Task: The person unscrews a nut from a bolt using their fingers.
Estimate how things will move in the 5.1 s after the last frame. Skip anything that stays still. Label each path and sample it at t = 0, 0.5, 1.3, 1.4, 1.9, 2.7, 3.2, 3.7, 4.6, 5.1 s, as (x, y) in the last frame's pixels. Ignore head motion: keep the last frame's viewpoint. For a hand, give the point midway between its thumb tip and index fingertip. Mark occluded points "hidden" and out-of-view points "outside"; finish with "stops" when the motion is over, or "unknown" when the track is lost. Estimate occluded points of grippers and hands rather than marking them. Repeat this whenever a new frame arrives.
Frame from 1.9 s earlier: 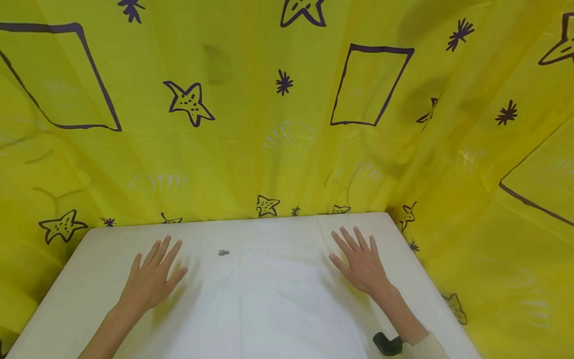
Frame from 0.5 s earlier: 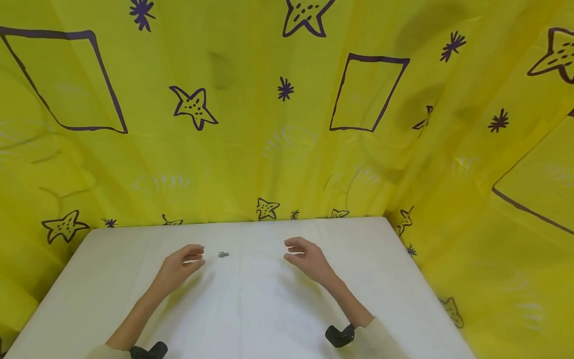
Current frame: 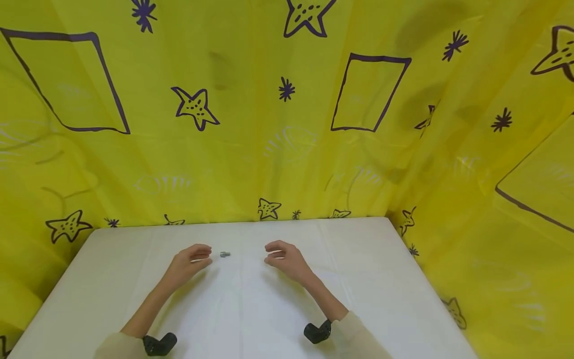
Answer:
small silver bolt: (225, 254) (225, 254) (225, 254) (225, 254) (225, 254) (228, 253) (236, 252) (247, 249) (268, 247) (276, 247)
small silver hex nut: (224, 254) (224, 254) (224, 254) (224, 254) (225, 254) (229, 253) (236, 252) (248, 249) (268, 247) (277, 247)
left hand: (214, 256) (219, 254) (223, 254) (223, 254) (225, 256) (229, 255) (238, 254) (249, 252) (270, 249) (278, 250)
right hand: (269, 255) (256, 255) (235, 254) (235, 254) (233, 255) (236, 254) (242, 253) (254, 252) (275, 249) (283, 248)

